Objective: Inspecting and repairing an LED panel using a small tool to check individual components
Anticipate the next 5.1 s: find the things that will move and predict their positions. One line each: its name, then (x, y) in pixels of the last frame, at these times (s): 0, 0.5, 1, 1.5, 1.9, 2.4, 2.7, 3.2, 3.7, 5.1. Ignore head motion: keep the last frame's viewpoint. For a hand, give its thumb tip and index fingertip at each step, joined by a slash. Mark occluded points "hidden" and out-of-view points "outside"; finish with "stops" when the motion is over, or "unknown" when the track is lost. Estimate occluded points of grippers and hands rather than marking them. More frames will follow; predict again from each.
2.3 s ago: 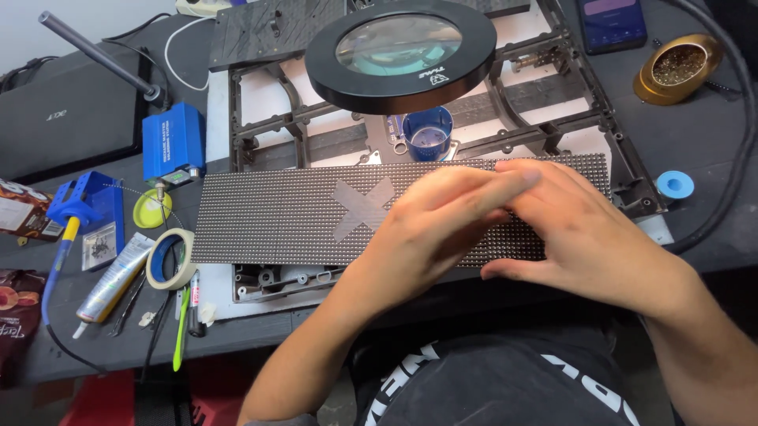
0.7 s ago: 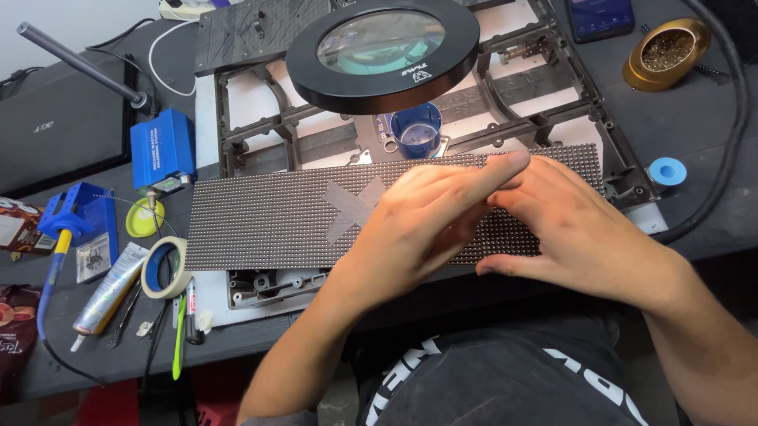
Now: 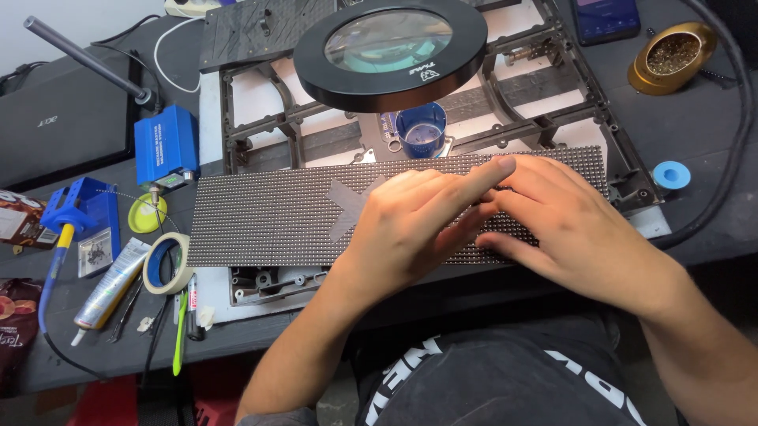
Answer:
left hand: (481, 203)/(501, 164) (443, 204)/(459, 155) (437, 212)/(453, 164) (436, 217)/(463, 172) (431, 221)/(463, 177) (440, 225)/(441, 193) (421, 231)/(439, 193) (436, 222)/(439, 171) (419, 213)/(432, 174) (399, 208)/(407, 163)
right hand: (480, 244)/(486, 212) (475, 226)/(481, 220) (476, 226)/(480, 222) (478, 225)/(483, 222) (480, 225)/(490, 225) (437, 125)/(455, 133) (390, 119)/(389, 118) (452, 253)/(440, 224) (426, 240)/(431, 219) (418, 229)/(421, 226)

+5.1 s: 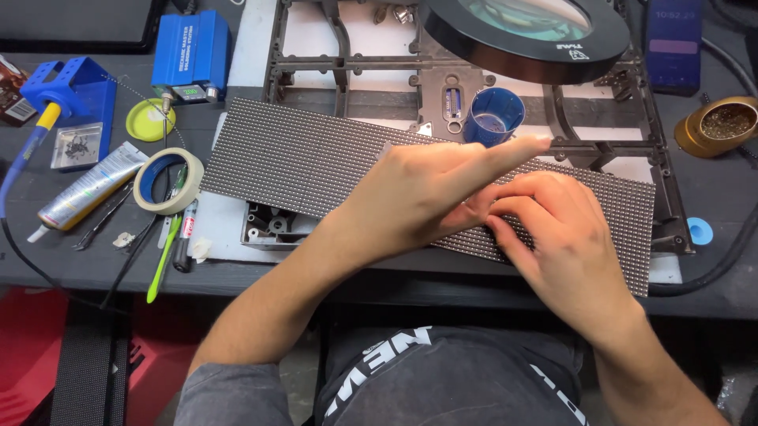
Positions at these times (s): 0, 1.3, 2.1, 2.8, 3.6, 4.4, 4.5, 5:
small screwdriver with pink cap: hidden (465, 186) hidden hidden (462, 186) (446, 184) (437, 183) (399, 166)
left hand: (484, 189)/(532, 143) (477, 201)/(521, 144) (462, 194)/(485, 138) (475, 190)/(521, 138) (484, 194)/(521, 143) (471, 194)/(510, 142) (477, 192)/(503, 128) (428, 180)/(435, 118)
right hand: (492, 217)/(497, 214) (502, 218)/(505, 220) (512, 117)/(503, 103) (462, 267)/(463, 221) (461, 260)/(459, 220) (459, 266)/(458, 217) (459, 265)/(455, 215) (466, 266)/(461, 210)

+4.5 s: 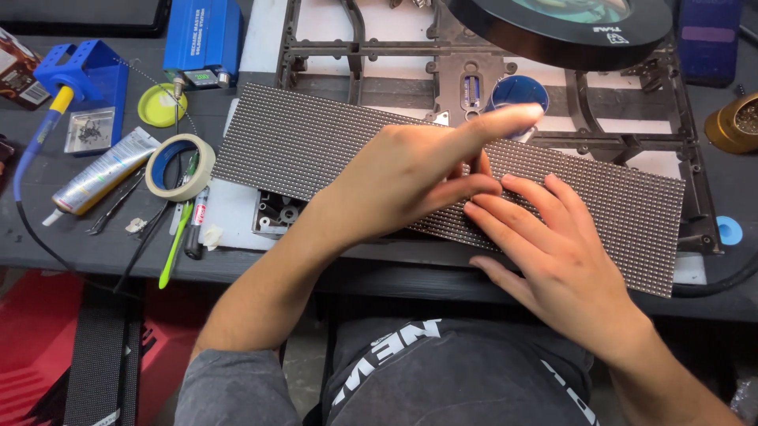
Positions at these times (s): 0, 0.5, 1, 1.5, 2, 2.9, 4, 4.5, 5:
small screwdriver with pink cap: (457, 173) (417, 154) hidden hidden hidden hidden hidden hidden hidden
left hand: (499, 183)/(531, 116) (447, 169)/(457, 104) (438, 196)/(439, 168) (443, 212)/(430, 205) (462, 245)/(455, 238) (471, 242)/(453, 251) (469, 236)/(458, 246) (468, 240)/(465, 246) (474, 229)/(487, 197)
right hand: (475, 259)/(473, 207) (482, 260)/(480, 202) (478, 258)/(480, 205) (476, 259)/(480, 206) (481, 258)/(486, 206) (488, 258)/(491, 208) (492, 258)/(497, 209) stops

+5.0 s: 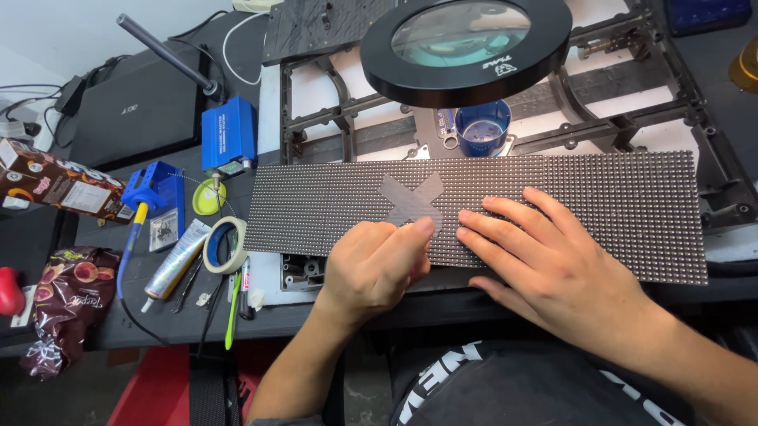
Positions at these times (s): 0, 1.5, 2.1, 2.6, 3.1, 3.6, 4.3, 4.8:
small screwdriver with pink cap: hidden (435, 233) (421, 291) (428, 291) (424, 293) (429, 231) (434, 245) (383, 207)
left hand: (430, 259)/(428, 230) (433, 237)/(429, 238) (451, 287)/(445, 257) (457, 281)/(446, 258) (452, 283)/(446, 258) (442, 223)/(438, 211) (440, 236)/(431, 238) (393, 202)/(385, 205)
right hand: (470, 279)/(461, 232) (484, 285)/(475, 233) (486, 279)/(475, 229) (485, 279)/(477, 228) (488, 279)/(476, 229) (490, 283)/(478, 229) stops

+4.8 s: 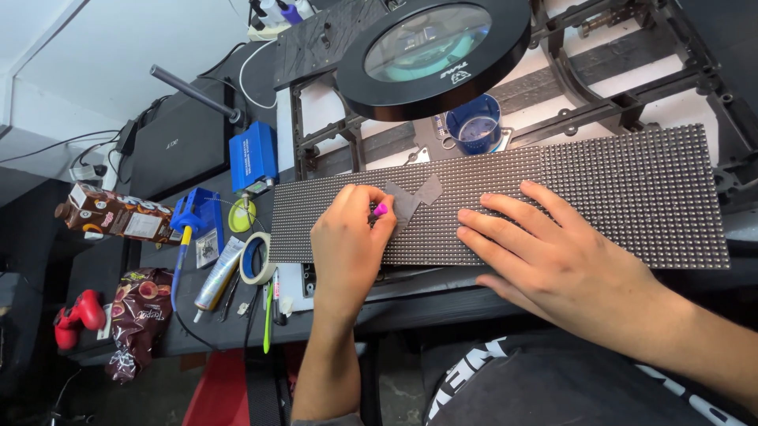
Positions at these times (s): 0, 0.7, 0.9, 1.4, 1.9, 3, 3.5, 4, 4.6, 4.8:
gray X-shaped tape: (411, 200) (417, 194) (423, 192) (434, 190) (435, 189) (435, 189) (435, 192) (430, 191) (414, 226) (411, 222)
small screwdriver with pink cap: (379, 211) (371, 220) (406, 222) (409, 206) (413, 206) (424, 218) (421, 207) (411, 215) (426, 216) (426, 215)
left hand: (388, 205)/(380, 209) (406, 200)/(396, 183) (437, 207)/(424, 188) (425, 200)/(423, 199) (424, 201)/(423, 199) (426, 213)/(427, 206) (421, 211)/(418, 203) (441, 214)/(432, 201) (430, 229)/(423, 217) (429, 226)/(415, 212)
right hand: (476, 280)/(458, 228) (477, 280)/(461, 229) (475, 279)/(461, 231) (480, 283)/(462, 231) (481, 281)/(464, 232) (480, 283)/(462, 232) (480, 284)/(465, 233) (481, 285)/(462, 234) (506, 220)/(485, 199) unknown

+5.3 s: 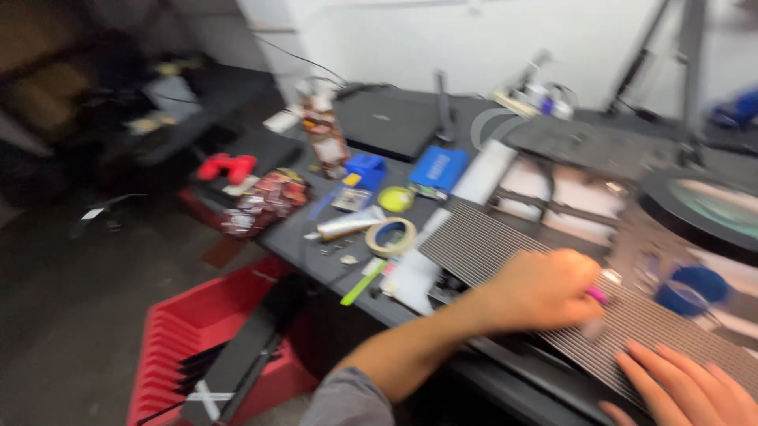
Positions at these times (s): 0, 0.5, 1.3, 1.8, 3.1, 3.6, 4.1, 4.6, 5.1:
gray X-shaped tape: (616, 307) (612, 302) (615, 299) (607, 302) (573, 292) (535, 263) (526, 201) (535, 197) (545, 194)
small screwdriver with pink cap: (596, 295) (595, 320) (590, 294) (592, 298) (561, 268) (517, 232) (510, 185) (534, 192) (536, 170)
left hand: (595, 308)/(581, 290) (595, 326)/(631, 320) (588, 301)/(603, 300) (611, 322)/(604, 298) (567, 287)/(567, 282) (538, 251)/(541, 254) (529, 192)/(526, 180) (520, 196)/(519, 190) (553, 175)/(552, 172)
right hand: (608, 395)/(623, 351) (614, 401)/(629, 352) (617, 398)/(630, 353) (615, 398)/(630, 350) (617, 398)/(632, 355) (616, 399)/(631, 354) (617, 400)/(632, 356) (623, 410)/(638, 361) (626, 409)/(642, 359)

